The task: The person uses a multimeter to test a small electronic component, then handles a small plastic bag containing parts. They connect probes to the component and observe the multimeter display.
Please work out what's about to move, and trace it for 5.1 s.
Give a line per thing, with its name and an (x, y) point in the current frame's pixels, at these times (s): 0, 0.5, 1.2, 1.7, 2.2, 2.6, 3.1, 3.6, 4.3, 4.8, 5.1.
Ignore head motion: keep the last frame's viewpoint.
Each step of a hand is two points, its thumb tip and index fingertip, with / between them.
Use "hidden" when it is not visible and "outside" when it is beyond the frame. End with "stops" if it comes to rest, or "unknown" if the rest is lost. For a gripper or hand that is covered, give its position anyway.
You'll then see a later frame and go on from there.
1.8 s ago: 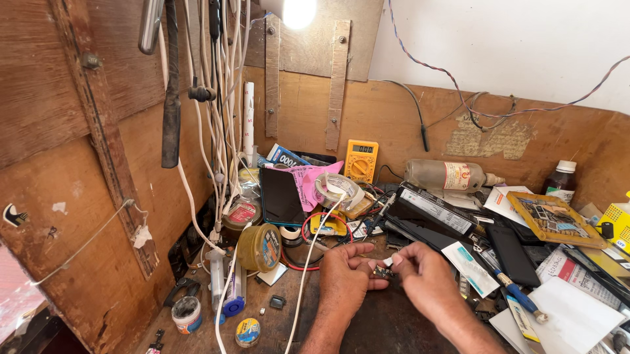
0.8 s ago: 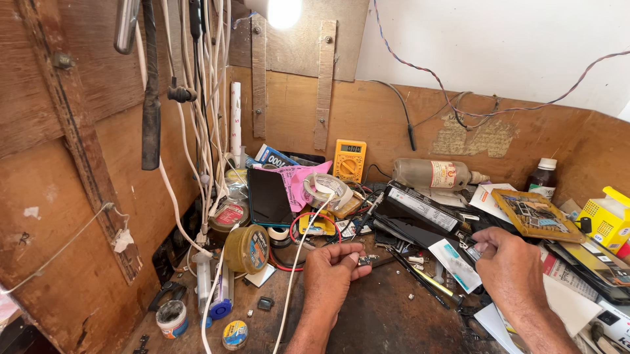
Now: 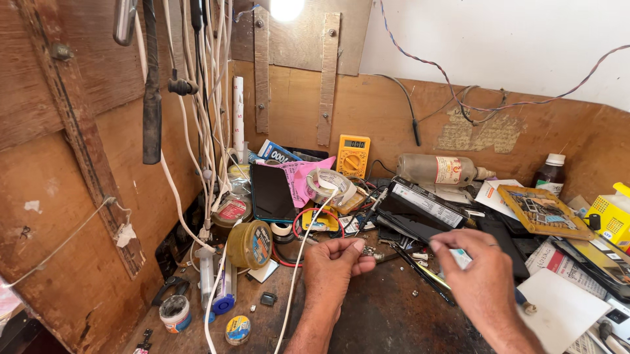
left hand: (359, 243)/(362, 243) (364, 242)/(365, 240) (354, 234)/(364, 240) (364, 237)/(368, 246) (364, 246)/(368, 240) (364, 248)/(368, 241) (366, 248)/(371, 242) (371, 249)/(374, 243) stops
right hand: (437, 249)/(438, 244) (386, 262)/(390, 259) (391, 256)/(388, 266) (390, 259)/(386, 264) (386, 267)/(393, 251) (387, 270)/(395, 250) (389, 269)/(394, 251) (392, 258)/(389, 258) stops

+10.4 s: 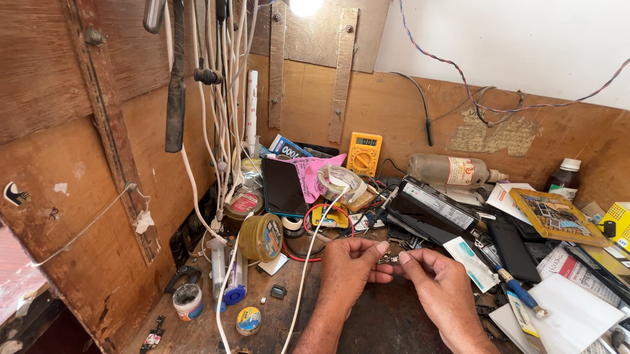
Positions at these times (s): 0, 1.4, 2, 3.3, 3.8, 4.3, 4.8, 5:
right hand: (404, 258)/(396, 262) (405, 258)/(396, 263) (409, 257)/(401, 260) (416, 271)/(419, 265) (407, 261)/(411, 261) (394, 258)/(397, 256) stops

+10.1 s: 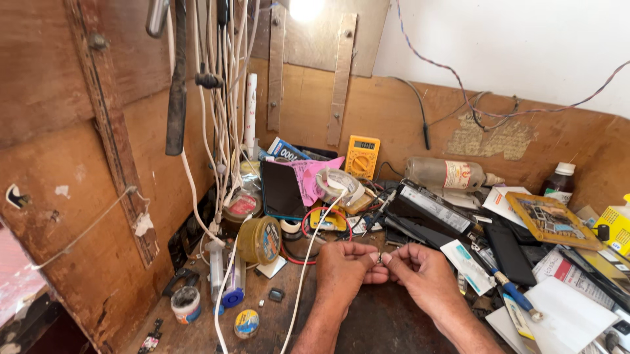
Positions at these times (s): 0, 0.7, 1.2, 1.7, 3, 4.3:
right hand: (387, 256)/(386, 265) (396, 252)/(394, 266) (399, 255)/(403, 251) (396, 272)/(394, 252) (400, 274)/(394, 259) (399, 261)/(399, 267)

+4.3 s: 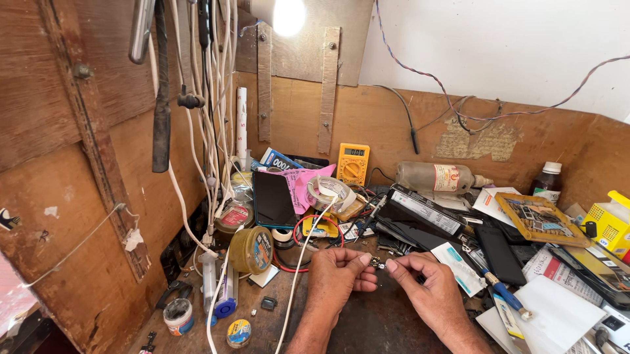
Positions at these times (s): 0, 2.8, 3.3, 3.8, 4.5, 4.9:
small circuit board: (377, 264) hidden hidden hidden hidden (357, 278)
left hand: (365, 255)/(368, 260) (11, 247)/outside outside outside (196, 278)/(193, 263) (344, 230)/(344, 220)

